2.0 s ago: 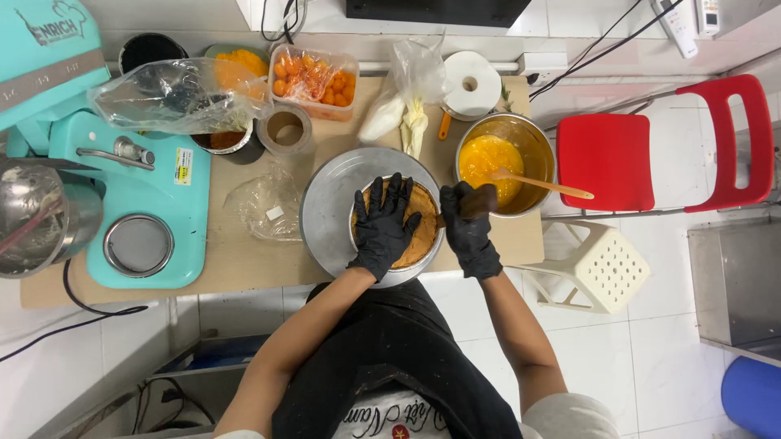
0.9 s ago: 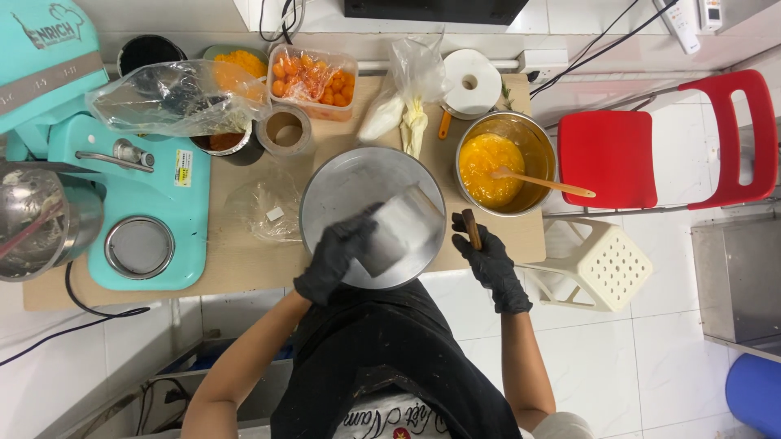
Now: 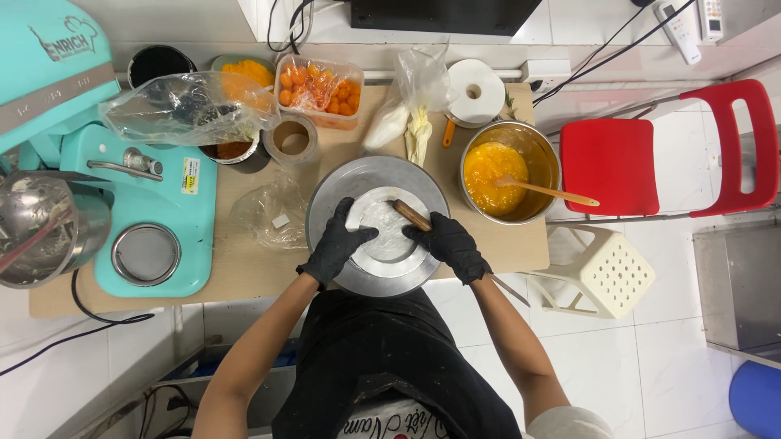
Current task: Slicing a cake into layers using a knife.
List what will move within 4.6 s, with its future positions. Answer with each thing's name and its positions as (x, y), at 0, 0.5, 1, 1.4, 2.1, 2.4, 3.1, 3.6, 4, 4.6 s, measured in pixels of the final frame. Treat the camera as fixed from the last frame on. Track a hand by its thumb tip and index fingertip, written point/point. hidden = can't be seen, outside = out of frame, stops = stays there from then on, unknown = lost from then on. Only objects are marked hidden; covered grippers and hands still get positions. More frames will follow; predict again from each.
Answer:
long knife with wooden handle: (458, 250) (452, 238) (453, 226) (470, 223) (484, 220) (483, 233) (413, 194) (518, 258) (521, 292) (471, 270)
round metal cake pan: (388, 230) (377, 229) (376, 225) (376, 226) (382, 223) (381, 229) (297, 249) (194, 250) (255, 236) (255, 236)
round removable pan base: (387, 229) (380, 228) hidden hidden hidden hidden hidden (386, 232) (386, 232) (417, 217)
round sponge cake: hidden hidden hidden hidden hidden hidden (379, 240) (379, 240) (379, 240) (414, 224)
left hand: (377, 231)/(354, 200) (400, 250)/(408, 215) (409, 239)/(404, 210) (407, 210)/(402, 205) (431, 228)/(429, 216) (429, 234)/(429, 220) (339, 273)/(333, 242) (210, 271)/(221, 252) (210, 264)/(183, 256) (397, 190)/(399, 169)
right hand: (403, 231)/(425, 225) (407, 225)/(418, 225) (409, 222)/(423, 206) (403, 223)/(417, 193) (412, 219)/(411, 183) (408, 240)/(406, 194) (387, 212)/(392, 185) (502, 269)/(501, 250) (564, 325)/(553, 312) (460, 308)/(468, 284)

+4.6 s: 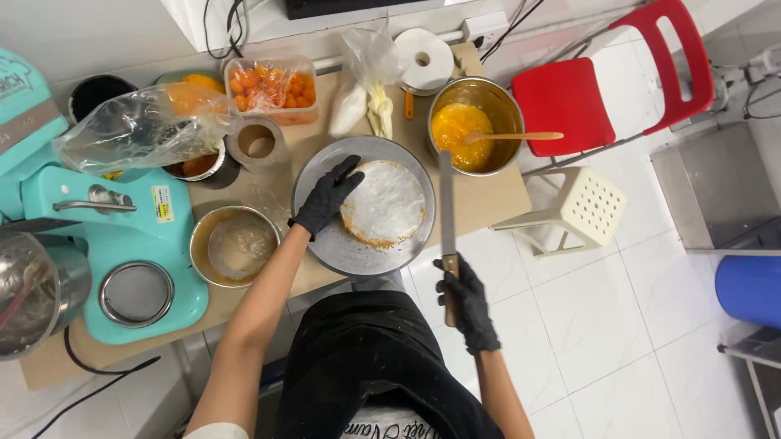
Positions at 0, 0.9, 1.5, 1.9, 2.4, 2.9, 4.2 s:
long knife with wooden handle: (448, 238) (411, 209) (402, 211) (403, 210) (392, 227) (383, 239) (378, 237)
round removable pan base: (384, 200) (354, 177) (349, 180) (354, 184) (356, 190) (361, 192) (369, 196)
round sponge cake: (382, 205) (352, 184) (348, 187) (354, 191) (355, 196) (361, 196) (371, 199)
left hand: (360, 179)/(357, 160) (321, 171)/(295, 145) (335, 199)/(307, 152) (344, 234)/(318, 157) (361, 240)/(311, 174) (376, 240)/(324, 188) (336, 198)/(315, 180)
right hand: (446, 276)/(448, 252) (420, 239)/(413, 225) (413, 240)/(405, 224) (413, 239)/(403, 230) (396, 259)/(391, 243) (385, 267)/(380, 248) (385, 253)/(374, 259)

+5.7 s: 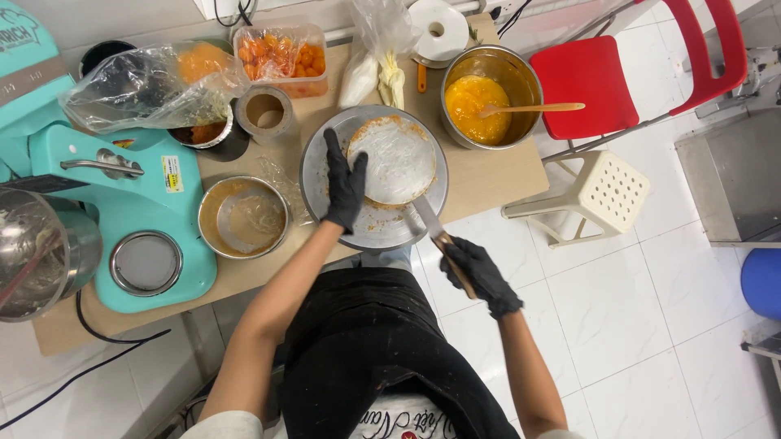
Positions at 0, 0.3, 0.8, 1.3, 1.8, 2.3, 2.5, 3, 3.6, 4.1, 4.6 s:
long knife with wooden handle: (423, 211) (420, 221) (381, 200) (406, 185) (446, 198) (439, 197) (440, 199) (441, 198) (445, 198) (445, 199) (456, 206)
round removable pan base: (393, 161) (396, 157) (379, 150) (381, 138) (229, 185) (244, 208) (244, 208) (248, 209) (259, 205) (263, 202) (246, 202)
round sponge cake: (392, 163) (395, 159) (377, 152) (364, 170) stops
left hand: (362, 154)/(328, 130) (362, 143)/(354, 122) (363, 183)/(326, 162) (350, 157)/(364, 138) (200, 203)/(193, 196) (218, 211)/(210, 206) (217, 199)/(207, 188) (224, 199)/(213, 195) (232, 204)/(231, 209) (277, 228)/(273, 197) (298, 174)/(287, 150)
right hand: (449, 245)/(439, 247) (437, 258)/(425, 256) (388, 213)/(379, 217) (424, 219)/(415, 200) (462, 241)/(455, 223) (453, 235)/(447, 216) (455, 237)/(447, 218) (452, 234)/(447, 214) (457, 236)/(452, 217) (457, 237)/(452, 217) (469, 247)/(466, 226)

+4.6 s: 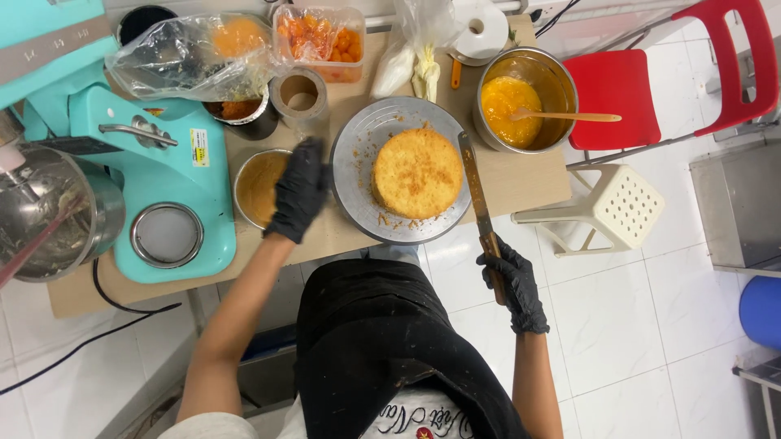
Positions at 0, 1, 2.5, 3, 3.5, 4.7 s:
long knife with wooden handle: (481, 215) (409, 204) (448, 214) (448, 194) (445, 200) (444, 239)
round sponge cake: (417, 173) (376, 130) (421, 165) stops
left hand: (328, 166)/(320, 142) (359, 138)/(355, 104) (426, 186)/(426, 137) (432, 192)/(427, 142) (434, 188)/(424, 141) (423, 165)/(415, 125)
right hand: (490, 258)/(488, 236) (422, 278)/(428, 249) (452, 253)/(439, 249) (456, 233)/(444, 222) (451, 238)/(443, 223) (451, 281)/(446, 263)

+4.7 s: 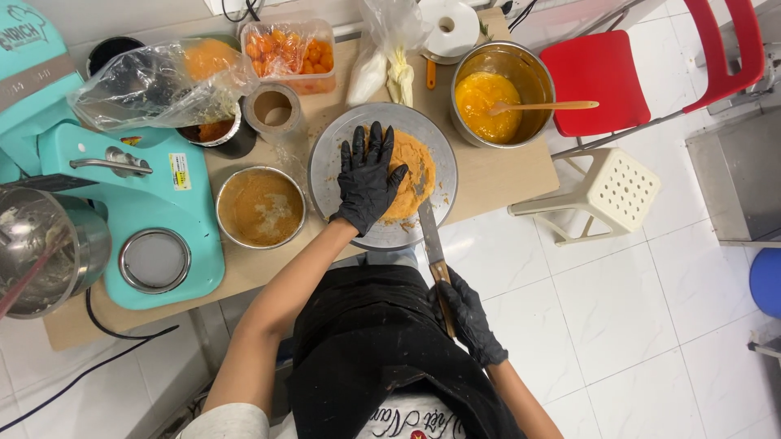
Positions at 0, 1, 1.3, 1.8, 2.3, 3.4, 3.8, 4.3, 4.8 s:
long knife with wooden handle: (432, 241) (432, 257) (437, 259) (436, 253) (432, 246) (431, 249) (422, 235) stops
round sponge cake: (390, 176) (392, 174) (395, 171) (397, 168) (397, 166) (399, 162) (396, 159) stops
left hand: (402, 169)/(390, 131) (396, 165)/(390, 128) (396, 161)/(383, 127) (399, 166)/(366, 133) (377, 151)/(345, 118) (369, 160)/(354, 139) (369, 167)/(346, 149) (363, 152)/(352, 128) (365, 170)/(345, 147)
right hand: (442, 283)/(437, 265) (449, 303)/(439, 287) (453, 307)/(445, 289) (448, 296)/(441, 278) (446, 286)/(438, 267) (443, 286)/(434, 269) (435, 278)/(428, 261) (429, 274)/(422, 256) (429, 271)/(421, 256)

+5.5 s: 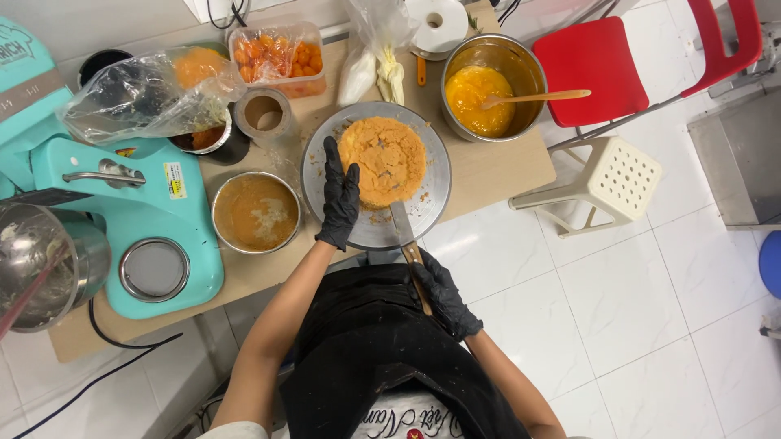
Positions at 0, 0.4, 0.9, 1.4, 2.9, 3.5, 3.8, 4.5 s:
long knife with wooden handle: (404, 228) (410, 237) (407, 244) (417, 215) (373, 239) (316, 243) (330, 217) (431, 201)
thin brown cake crust slice: hidden hidden hidden (368, 165) (327, 177) (255, 221) stops
left hand: (359, 166)/(332, 140) (362, 182)/(330, 159) (362, 180)/(330, 148) (385, 204)/(344, 156) (331, 193)/(309, 153) (262, 223)/(243, 200) (257, 210)/(236, 190) (407, 196)/(410, 150)
right hand: (416, 266)/(411, 249) (424, 276)/(416, 259) (421, 280)/(413, 263) (429, 273)/(434, 236) (397, 293)/(396, 256) (339, 261)/(334, 265) (371, 273)/(362, 245) (438, 256)/(439, 234)

